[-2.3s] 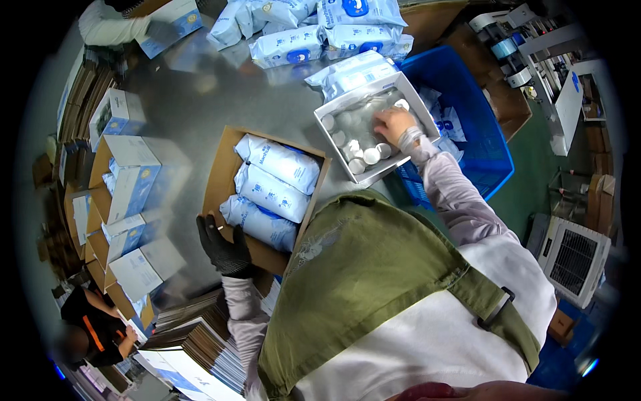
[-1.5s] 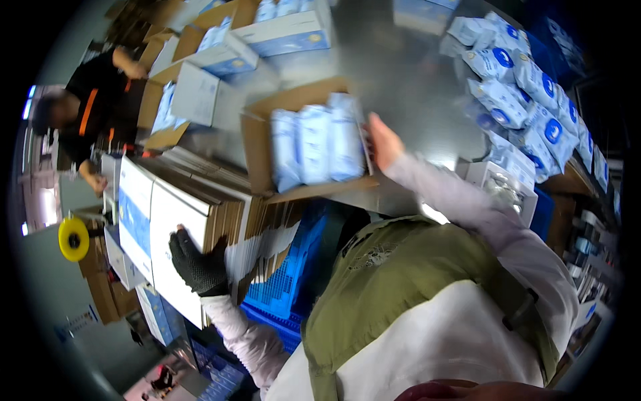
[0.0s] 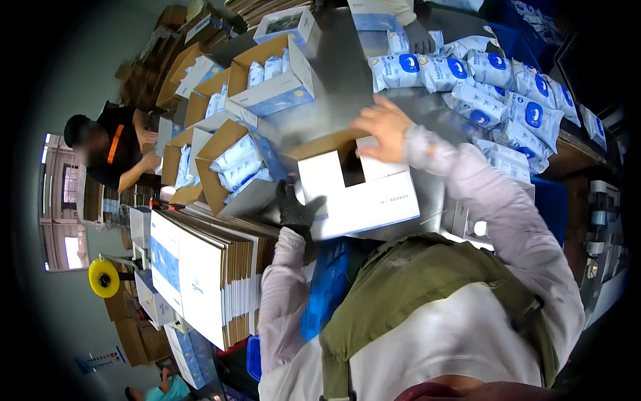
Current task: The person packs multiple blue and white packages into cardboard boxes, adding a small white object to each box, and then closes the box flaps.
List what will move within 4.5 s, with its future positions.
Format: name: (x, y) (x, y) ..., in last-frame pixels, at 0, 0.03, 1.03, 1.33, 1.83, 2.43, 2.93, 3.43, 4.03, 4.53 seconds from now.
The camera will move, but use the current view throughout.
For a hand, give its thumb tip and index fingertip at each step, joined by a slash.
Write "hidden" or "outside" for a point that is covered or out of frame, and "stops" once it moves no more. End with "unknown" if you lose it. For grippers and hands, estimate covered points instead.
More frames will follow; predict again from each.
white and blue cardboard box: (356, 188) (356, 194) (344, 165) (348, 173) (358, 175) (327, 137) (327, 137) (327, 137) (327, 137) (387, 169)
blue and white package: (475, 105) (475, 105) (475, 105) (474, 96) (349, 123) (315, 166) (315, 166) (315, 166) (315, 166) (351, 170)
blue and white package: (446, 73) (446, 73) (446, 73) (446, 73) (446, 73) (431, 73) (413, 179) (437, 153) (315, 139) (387, 156)
blue and white package: (397, 71) (397, 71) (397, 71) (397, 71) (397, 71) (397, 71) (382, 66) (460, 134) (324, 117) (414, 159)
left hand: (318, 198)/(291, 176) (316, 201)/(298, 180) (302, 175)/(298, 165) (301, 170)/(295, 162) (304, 162)/(295, 158) (328, 138)/(317, 120) (419, 190)/(408, 185) (456, 180)/(437, 163) (357, 142)/(334, 141) (418, 190)/(395, 161)
right hand: (370, 154)/(353, 128) (373, 174)/(357, 143) (397, 189)/(405, 188) (468, 116)/(466, 87) (369, 157)/(374, 115) (436, 86)/(426, 61) (379, 89)/(377, 61) (476, 157)/(471, 135) (345, 124)/(348, 106) (485, 214)/(494, 198)

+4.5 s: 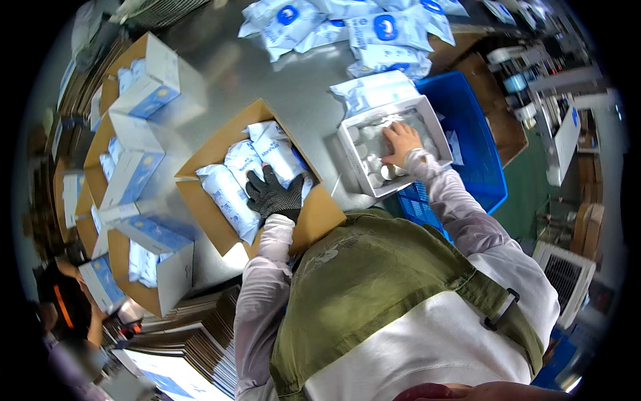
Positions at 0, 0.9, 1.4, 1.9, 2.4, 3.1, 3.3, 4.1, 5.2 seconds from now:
white and blue cardboard box: (257, 180) (275, 175) (271, 186) (272, 184) (201, 225) (136, 253) stops
white and blue cardboard box: (175, 379) (175, 379) (175, 379) (175, 379) (174, 381) (138, 330) (164, 254) (247, 202) (213, 210)
blue and white package: (228, 203) (236, 188) (243, 192) (238, 193) (172, 237) (136, 270) stops
blue and white package: (248, 170) (267, 162) (270, 178) (266, 180) (194, 226) (137, 251) stops
blue and white package: (277, 153) (299, 158) (298, 162) (292, 163) (213, 216) (137, 232) stops
small white object in clear wrapper: hidden (420, 119) (281, 160) hidden hidden hidden hidden hidden hidden
left hand: (302, 177)/(263, 165) (296, 190)/(277, 167) (234, 219)/(218, 209) (176, 371)/(158, 377) (214, 372)/(187, 373) outside (133, 359)/(117, 321) (222, 237)/(213, 223) (179, 235)/(161, 222)
right hand: (387, 153)/(387, 132) (420, 129)/(421, 112) (294, 174)/(276, 151) (317, 129)/(305, 124) (248, 204)/(238, 185) (140, 49)/(135, 52) (247, 42)/(244, 27) (279, 209)/(245, 178) (299, 61)/(302, 36)

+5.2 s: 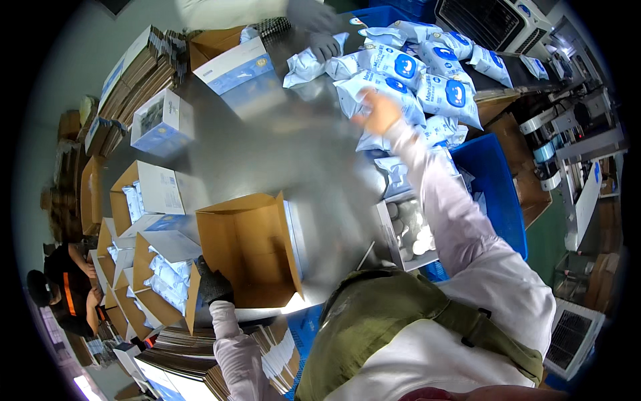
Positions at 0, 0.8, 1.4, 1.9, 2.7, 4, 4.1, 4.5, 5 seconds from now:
white and blue cardboard box: (250, 253) (271, 226) (224, 209) (232, 223) (232, 223) (232, 223) (232, 223) (232, 223) (240, 216)
blue and white package: (373, 100) (261, 249) (214, 233) (229, 241) (229, 241) (229, 241) (229, 241) (229, 241) (220, 242)
blue and white package: hidden (365, 169) (374, 152) (326, 167) (333, 198) (146, 253) (168, 241) (237, 232) (234, 209)
blue and white package: hidden hidden (440, 134) (426, 135) (388, 173) (200, 149) (198, 140) (223, 194) (259, 191)
left hand: (216, 271)/(200, 256) (215, 259)/(208, 249) (259, 181)/(244, 164) (327, 190)/(322, 154) (338, 227)/(319, 212) (176, 260)/(168, 256) (180, 251)/(171, 245) (225, 240)/(221, 232) (277, 213)/(252, 198)
right hand: (353, 132)/(358, 106) (265, 270)/(250, 237) (387, 134)/(395, 113) (436, 140)/(415, 123) (393, 158)/(388, 153) (192, 148)/(189, 101) (191, 145)/(192, 96) (238, 211)/(216, 189) (330, 245)/(316, 235)

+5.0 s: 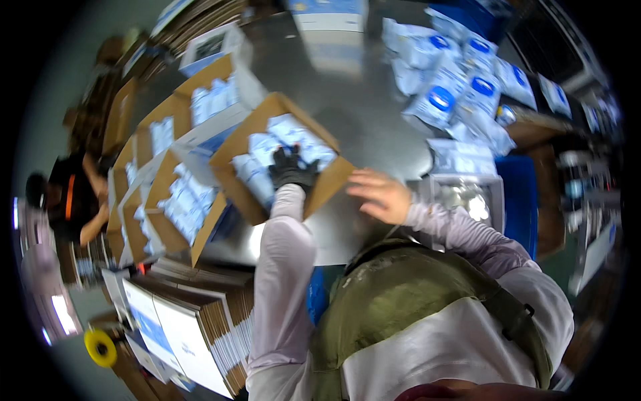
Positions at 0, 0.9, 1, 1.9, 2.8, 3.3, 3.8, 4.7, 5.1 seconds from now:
white and blue cardboard box: (280, 157) (339, 209) (337, 209) (325, 224) (172, 199) stops
white and blue cardboard box: (172, 336) (172, 336) (172, 336) (172, 336) (165, 356) (295, 224) (301, 235) (286, 199) (267, 206)
blue and white package: (253, 178) (325, 224) (324, 225) (292, 228) hidden hidden hidden hidden hidden
blue and white package: (272, 152) (325, 201) (324, 200) (332, 212) (165, 182) stops
blue and white package: (302, 140) (357, 181) (355, 180) (359, 218) (172, 189) stops
left hand: (318, 165)/(296, 144) (354, 249)/(346, 239) (353, 244)/(344, 234) (309, 273)/(307, 270) outside/(171, 396) (234, 268)/(234, 251) (278, 259)/(266, 243) (236, 221)/(227, 211) (229, 227)/(220, 218)
right hand: (370, 202)/(360, 188) (445, 209)/(444, 198) (455, 208)/(455, 197) (376, 221)/(375, 199) (223, 87)/(215, 74) (349, 164)/(344, 121) (335, 249)/(317, 210) (339, 204)/(341, 196) (425, 140)/(399, 128)

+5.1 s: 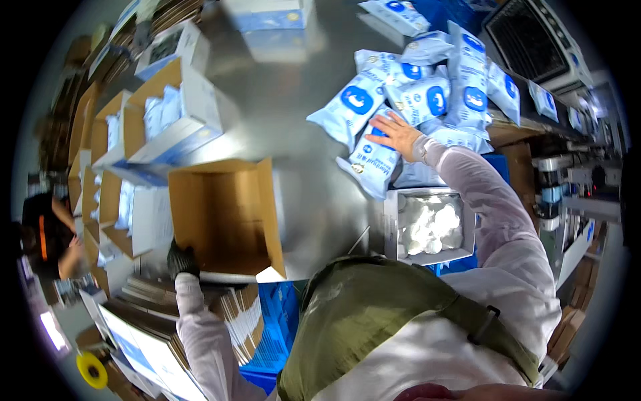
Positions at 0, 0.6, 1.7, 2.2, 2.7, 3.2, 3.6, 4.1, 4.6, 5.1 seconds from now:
white and blue cardboard box: (225, 221) (239, 195) (185, 226) (185, 226) (185, 226) (207, 210) (198, 211) (264, 235) (269, 240) (277, 246)
blue and white package: (376, 155) (227, 243) (196, 243) (196, 243) (196, 243) (213, 237) (201, 244) (253, 264) (252, 259) (255, 258)
blue and white package: (350, 107) (350, 107) (309, 188) (205, 197) (207, 198) (212, 206) (198, 214) (264, 232) (264, 221) (277, 221)
blue and white package: hidden hidden (374, 108) (267, 165) (190, 182) (201, 175) (205, 184) (291, 215) (299, 220) (292, 241)
small white object in clear wrapper: hidden hidden hidden hidden hidden hidden hidden (439, 203) (448, 204) (351, 205)
left hand: (188, 245)/(179, 235) (191, 228)/(186, 224) (319, 194)/(288, 175) (234, 263)/(219, 235) (219, 206)/(176, 205) (168, 168)/(164, 172) (173, 176)/(163, 177) (267, 185)/(253, 175) (251, 258)/(245, 245) (259, 304)/(238, 293)
right hand: (395, 148)/(366, 135) (252, 231)/(232, 202) (396, 124)/(380, 86) (297, 267)/(264, 135) (243, 207)/(232, 189) (443, 207)/(441, 193) (422, 224)/(434, 200) (440, 213)/(444, 200) (451, 208)/(452, 200) (355, 206)/(357, 196)

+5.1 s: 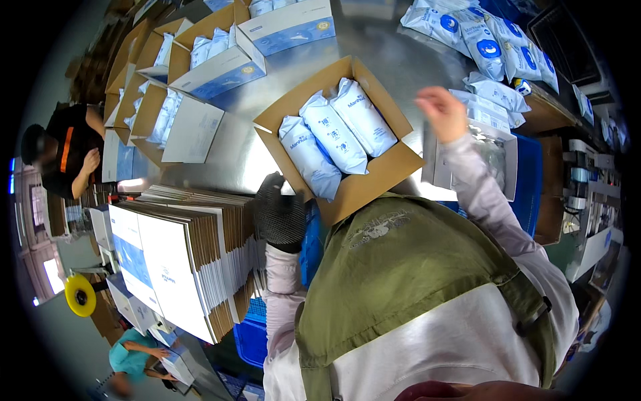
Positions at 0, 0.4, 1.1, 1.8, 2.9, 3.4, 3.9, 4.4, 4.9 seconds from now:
white and blue cardboard box: (339, 138) (335, 130) (195, 130) (186, 135) stops
white and blue cardboard box: (158, 269) (158, 269) (134, 268) (320, 109) (371, 96) (328, 116) (328, 109) (330, 100) (273, 89)
blue and white package: (334, 133) (332, 132) (173, 125) stops
blue and white package: (364, 117) (361, 113) (196, 128) (184, 131) stops
blue and white package: hidden hidden hidden hidden (490, 25) (490, 25) (449, 8) (321, 137) (265, 114)
blue and white package: hidden hidden hidden hidden (517, 47) (517, 47) (517, 47) (517, 47) (490, 37)
left hand: (308, 195)/(289, 176) (317, 184)/(311, 168) (191, 269)/(169, 260) (217, 140)/(227, 132) (341, 175)/(346, 159) (267, 126)/(262, 105) (275, 122)/(270, 106) (271, 111)/(266, 104) (301, 38)/(293, 30)
right hand: (420, 104)/(422, 98) (483, 126)/(485, 123) (208, 148)/(230, 134) (419, 49)/(418, 25) (418, 99)/(416, 88) (380, 124)/(380, 114) (458, 52)/(445, 18) (338, 133)/(320, 121) (502, 71)/(495, 41)

